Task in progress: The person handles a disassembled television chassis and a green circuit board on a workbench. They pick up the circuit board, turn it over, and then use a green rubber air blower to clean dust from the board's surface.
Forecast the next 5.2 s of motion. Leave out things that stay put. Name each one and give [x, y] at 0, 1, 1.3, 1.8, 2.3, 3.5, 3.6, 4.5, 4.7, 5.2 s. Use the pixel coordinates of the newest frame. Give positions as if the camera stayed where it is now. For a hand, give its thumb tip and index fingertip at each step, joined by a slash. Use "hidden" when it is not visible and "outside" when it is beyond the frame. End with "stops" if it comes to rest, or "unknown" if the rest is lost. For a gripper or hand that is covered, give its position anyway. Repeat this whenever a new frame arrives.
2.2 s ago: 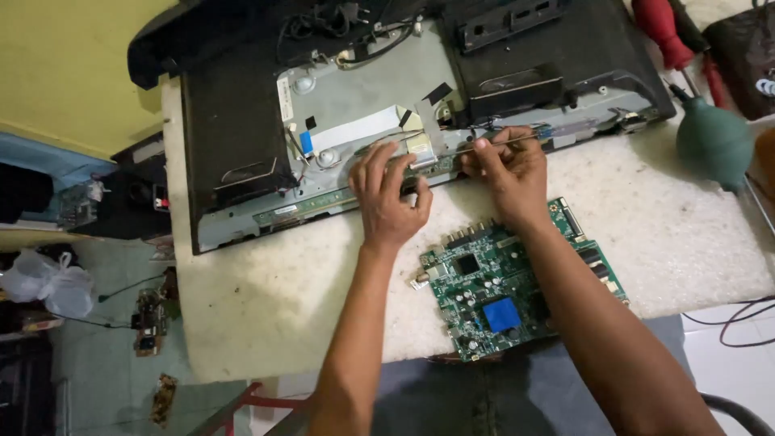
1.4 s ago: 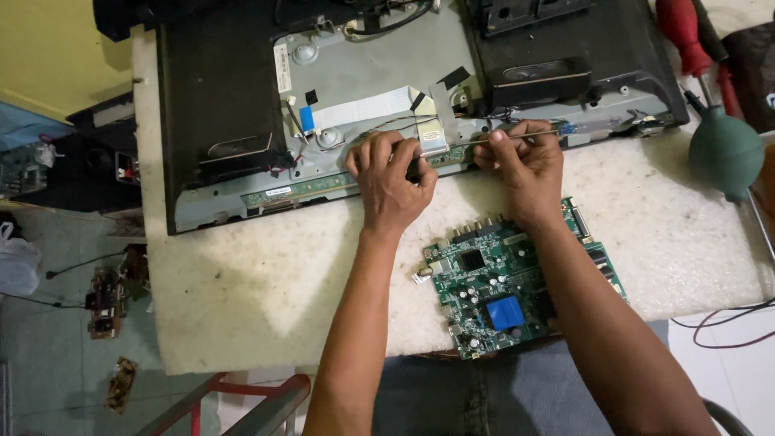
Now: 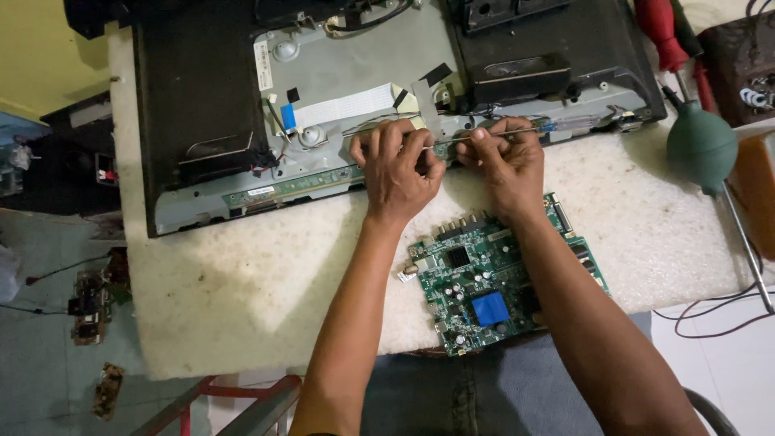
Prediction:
clear blue-handled screwdriver: [511, 132] [597, 193] stops
left hand: [426, 152]/[428, 145] [372, 223]/[369, 218] [369, 222]/[367, 220] [370, 222]/[367, 221] [379, 218]/[372, 203] [402, 157]/[398, 152] [404, 160]/[398, 153] [410, 178]/[405, 171] stops
right hand: [479, 130]/[489, 128] [600, 204]/[612, 191] [620, 195]/[622, 191] [619, 193]/[624, 189] [621, 194]/[626, 191] [436, 159]/[435, 143] [435, 161]/[438, 142] [572, 148]/[583, 125] [557, 147]/[576, 118] [523, 104]/[523, 67]

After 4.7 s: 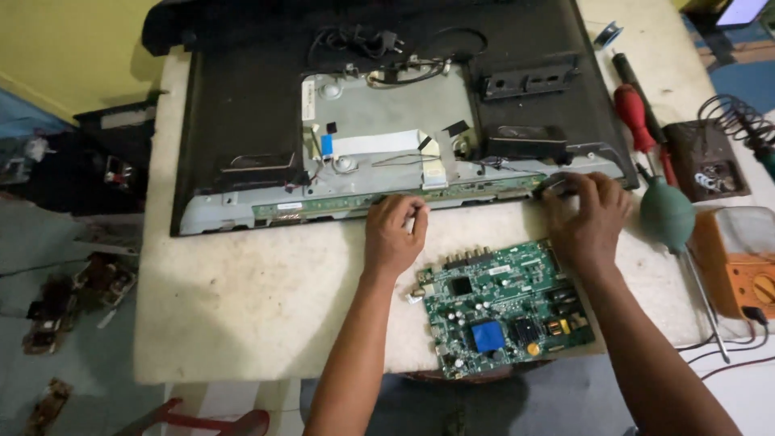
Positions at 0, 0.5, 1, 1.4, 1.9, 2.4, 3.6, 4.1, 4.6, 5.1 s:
black TV speaker box: [526, 143] [524, 144] [533, 164] [532, 168] [530, 165] [530, 147] [528, 155] [537, 171] [533, 178] [533, 172]
left hand: [426, 208]/[424, 206] [424, 208]/[423, 207] [474, 180]/[473, 153] [481, 180]/[478, 168] [476, 172]/[477, 160] [485, 169]/[479, 158] [483, 178]/[482, 159] [483, 177]/[491, 169] stops
right hand: [550, 200]/[567, 178] [526, 160]/[527, 132] [553, 180]/[558, 143] [549, 181]/[557, 150] [574, 177]/[573, 160] [669, 210]/[683, 201] [570, 170]/[571, 149] [580, 178]/[582, 166] [574, 182]/[576, 168] [574, 177]/[574, 167]

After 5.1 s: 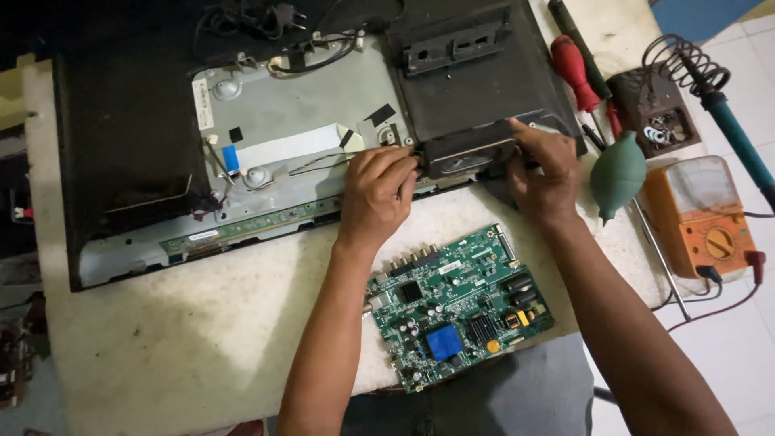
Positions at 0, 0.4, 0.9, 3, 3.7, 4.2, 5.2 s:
black TV speaker box: [150, 206] [150, 206] [150, 206] [150, 235] [153, 236] [161, 242] [167, 236]
left hand: [413, 169]/[417, 162] [411, 166]/[412, 157] [411, 166]/[413, 158] [175, 242]/[160, 210] [176, 257]/[171, 209] [157, 258]/[166, 208] [274, 249]/[267, 223]
right hand: [513, 149]/[510, 139] [514, 147]/[526, 119] [511, 154]/[520, 120] [522, 129]/[522, 118] [523, 134]/[521, 122] [522, 135]/[518, 122] [520, 134]/[527, 127]

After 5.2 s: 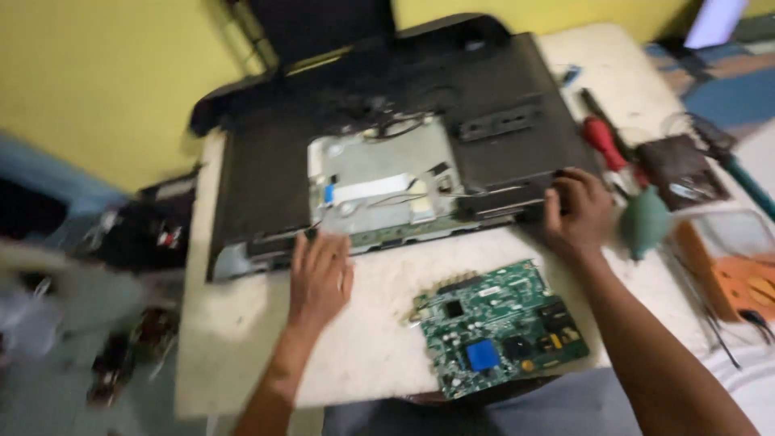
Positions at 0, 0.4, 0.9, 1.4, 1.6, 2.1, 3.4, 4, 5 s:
green circuit board: [500, 328] [500, 328] [500, 328] [500, 328] [500, 328] [500, 328] [408, 262] [400, 261] [409, 261]
left hand: [351, 262]/[348, 243] [388, 271]/[379, 279] [376, 266]/[370, 283] [378, 265]/[370, 284] [379, 265]/[371, 283] [412, 310]/[408, 300] [347, 255]/[344, 244] [346, 253]/[332, 241] [348, 257]/[336, 245]
right hand: [550, 188]/[555, 183] [550, 190]/[554, 186] [549, 191]/[550, 188] [548, 190]/[549, 187] [549, 189]/[550, 188] [550, 190]/[556, 184] [450, 259]/[470, 240] [454, 257]/[472, 230] [454, 258]/[469, 236]

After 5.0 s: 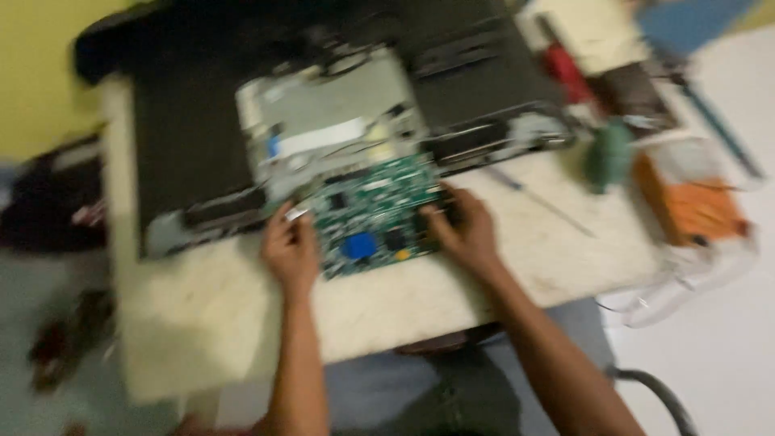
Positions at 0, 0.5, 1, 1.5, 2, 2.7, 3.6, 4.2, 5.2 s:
green circuit board: [373, 216] [373, 215] [372, 212] [369, 214] [369, 214] [368, 215] [368, 215] [369, 215] [368, 239]
left hand: [305, 217]/[289, 205] [301, 220]/[286, 205] [293, 221]/[283, 206] [287, 222]/[277, 208] [288, 223]/[278, 209] [287, 222]/[278, 209] [287, 222]/[278, 210] [287, 223]/[277, 208] [274, 230]/[266, 198]
right hand: [423, 208]/[437, 183] [421, 210]/[434, 182] [422, 210]/[434, 182] [422, 210]/[434, 182] [420, 211]/[431, 182] [421, 209]/[432, 183] [422, 210]/[432, 183] [424, 209]/[436, 181] [435, 234]/[432, 203]

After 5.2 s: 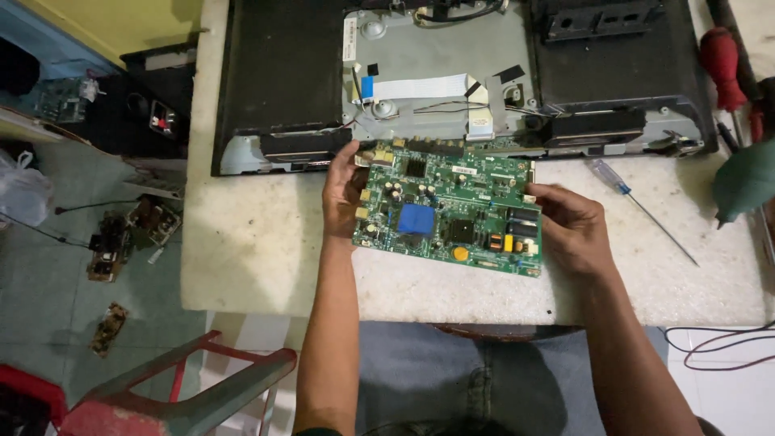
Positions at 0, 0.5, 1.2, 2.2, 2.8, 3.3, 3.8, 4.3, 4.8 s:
green circuit board: [448, 208] [477, 195] [510, 159] [513, 164] [502, 160] [481, 161] stops
left hand: [356, 177]/[354, 143] [396, 199]/[385, 180] [411, 206]/[406, 186] [405, 223]/[413, 206] [382, 212]/[393, 197] [366, 207]/[376, 199] [369, 205]/[380, 199] stops
right hand: [522, 220]/[527, 187] [538, 210]/[538, 189] [576, 184]/[564, 181] [579, 183]/[569, 186] [576, 180]/[570, 178] [560, 182]/[552, 180] stops

